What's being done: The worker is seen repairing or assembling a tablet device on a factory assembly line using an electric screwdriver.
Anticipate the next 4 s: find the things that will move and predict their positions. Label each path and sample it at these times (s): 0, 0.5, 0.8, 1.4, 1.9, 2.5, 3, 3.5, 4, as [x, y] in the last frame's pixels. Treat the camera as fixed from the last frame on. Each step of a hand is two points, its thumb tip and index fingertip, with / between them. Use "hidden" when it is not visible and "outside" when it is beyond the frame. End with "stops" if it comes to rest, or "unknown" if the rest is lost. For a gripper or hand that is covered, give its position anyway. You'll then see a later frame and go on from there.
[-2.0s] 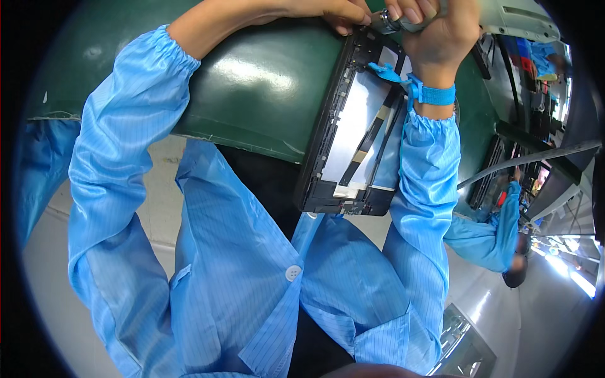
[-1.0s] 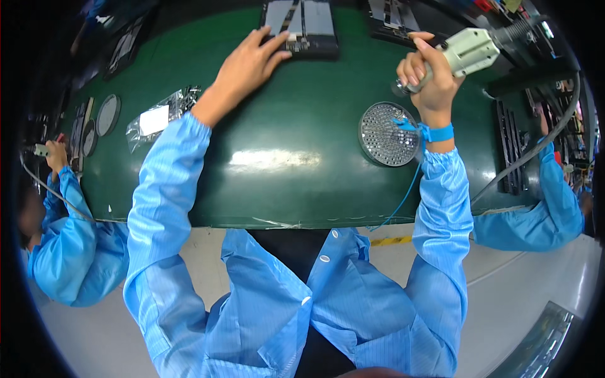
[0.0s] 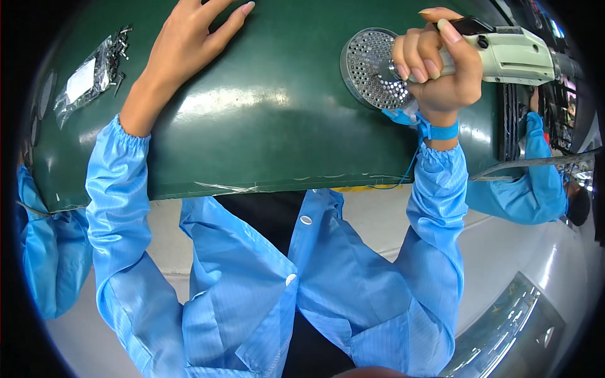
pale green electric screwdriver: [496, 55] [490, 52] [491, 52] [490, 48] [508, 51] [500, 34] [507, 53] [507, 51] [502, 48]
open black tablet chassis: hidden hidden hidden hidden hidden hidden outside [260, 100] [260, 100]
left hand: [247, 11]/outside [248, 13]/outside [247, 18]/[244, 8] [252, 15]/outside outside outside outside [129, 85]/[124, 79] [119, 60]/[117, 57]
right hand: [458, 38]/[423, 9] [458, 38]/[422, 9] [457, 37]/[422, 7] [444, 20]/[413, 11] [472, 24]/outside [448, 6]/outside [465, 26]/outside [467, 25]/outside [463, 22]/outside

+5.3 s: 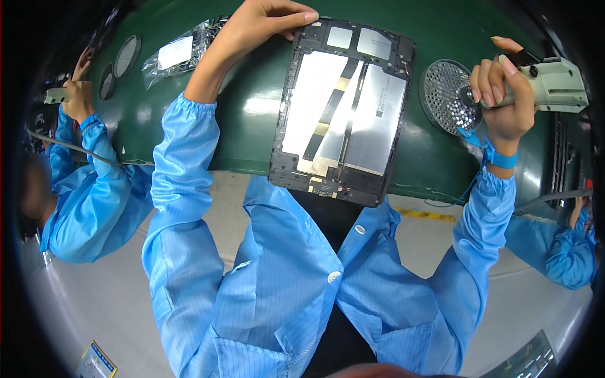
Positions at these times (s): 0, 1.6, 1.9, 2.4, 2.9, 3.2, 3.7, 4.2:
pale green electric screwdriver: [545, 86] outside outside outside outside [308, 44] [315, 38] [324, 31]
open black tablet chassis: [342, 112] [361, 141] [359, 140] [356, 142] [362, 142] [356, 142] [359, 140] [370, 130]
small black and silver bracket: [320, 18] [325, 45] [323, 42] hidden hidden hidden hidden hidden
left hand: [313, 17]/[315, 20] [316, 40]/[323, 40] [315, 40]/[324, 40] [315, 40]/[325, 41] [318, 41]/[326, 43] [313, 42]/[320, 43] [310, 38]/[317, 36] [331, 213]/[337, 160]
right hand: [509, 64]/[495, 34] outside outside outside outside outside outside outside

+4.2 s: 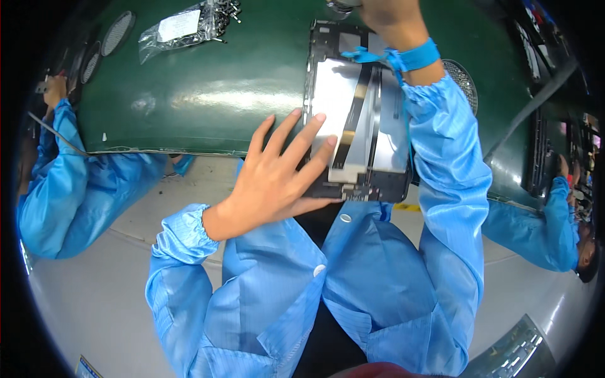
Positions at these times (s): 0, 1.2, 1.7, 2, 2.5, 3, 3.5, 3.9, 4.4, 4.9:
pale green electric screwdriver: [343, 6] [534, 87] [527, 87] [531, 86] [527, 81] [528, 84] [525, 82] [525, 84] [521, 76] [530, 83]
left hand: [323, 195]/[334, 135] outside [216, 43]/outside [212, 42]/outside [237, 29]/outside [274, 13]/outside [363, 37]/[362, 27] [346, 33]/[346, 25] [357, 35]/[356, 27] [338, 32]/[336, 24]
right hand: outside [505, 64]/[490, 49] [499, 66]/[484, 49] [496, 63]/[480, 49] [496, 65]/[478, 48] [493, 58]/[478, 51] [489, 57]/[472, 47] [493, 61]/[478, 55] [492, 52]/[469, 39] [521, 69]/[505, 46]

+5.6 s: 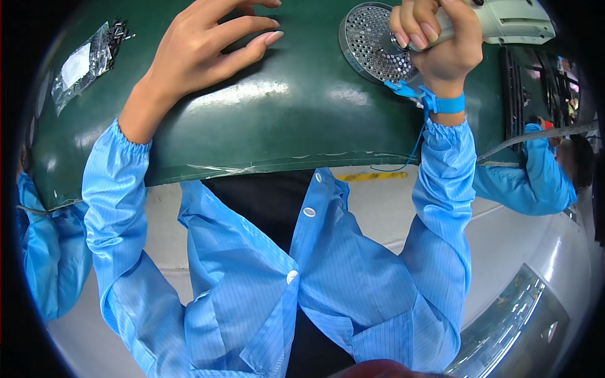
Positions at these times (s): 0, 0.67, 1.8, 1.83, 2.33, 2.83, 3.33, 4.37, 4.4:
pale green electric screwdriver: [499, 19] [494, 20] [538, 34] [533, 29] [528, 37] [524, 34] [481, 32] stops
left hand: [264, 24]/[257, 5] [262, 39]/[251, 10] [381, 57]/[394, 17] [383, 54]/[391, 17] [367, 75]/[383, 35] [336, 80]/[371, 49] [340, 74]/[368, 38] [342, 77]/[360, 44] [344, 74]/[362, 41]
right hand: outside [470, 1]/outside [528, 22]/[518, 5] [526, 20]/[515, 4] outside outside stops

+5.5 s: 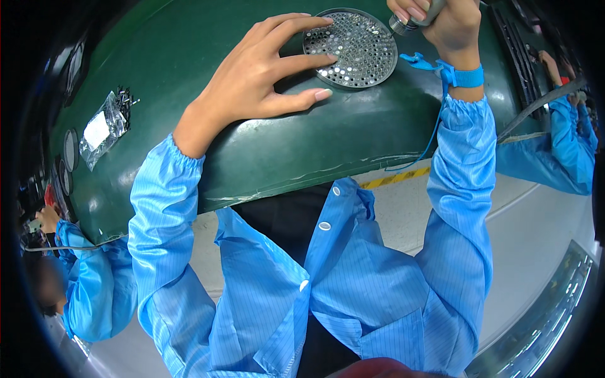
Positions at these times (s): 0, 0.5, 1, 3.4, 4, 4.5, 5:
left hand: [319, 91]/[329, 61] [324, 95]/[333, 63] [325, 99]/[337, 66] [317, 85]/[321, 52] [321, 74]/[327, 43] [314, 83]/[318, 55] [313, 83]/[319, 55]

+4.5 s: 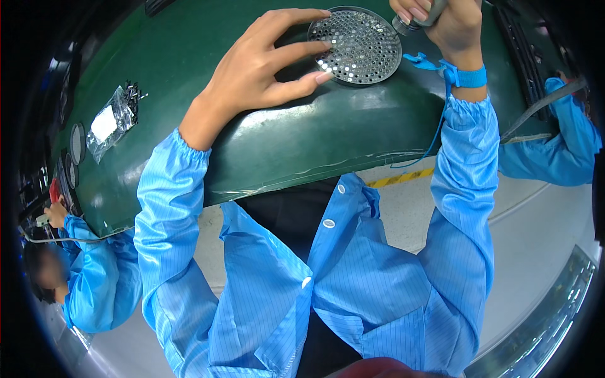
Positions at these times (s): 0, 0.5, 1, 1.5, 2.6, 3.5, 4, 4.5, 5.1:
pale green electric screwdriver: [432, 10] [428, 10] outside outside outside outside outside outside outside
open black tablet chassis: hidden hidden outside outside [232, 94] [232, 94] [235, 93] [268, 118] [278, 134]
small black and silver bracket: hidden hidden hidden hidden [148, 91] [176, 41] [178, 39] [202, 55] [204, 65]
left hand: [322, 79]/[326, 51] [322, 79]/[328, 51] outside/[117, 7] outside [143, 92]/[137, 85] [166, 51]/[170, 47] [166, 49]/[171, 42] [190, 65]/[200, 56] [194, 67]/[207, 61]
right hand: outside outside outside outside outside outside outside outside outside/[132, 4]

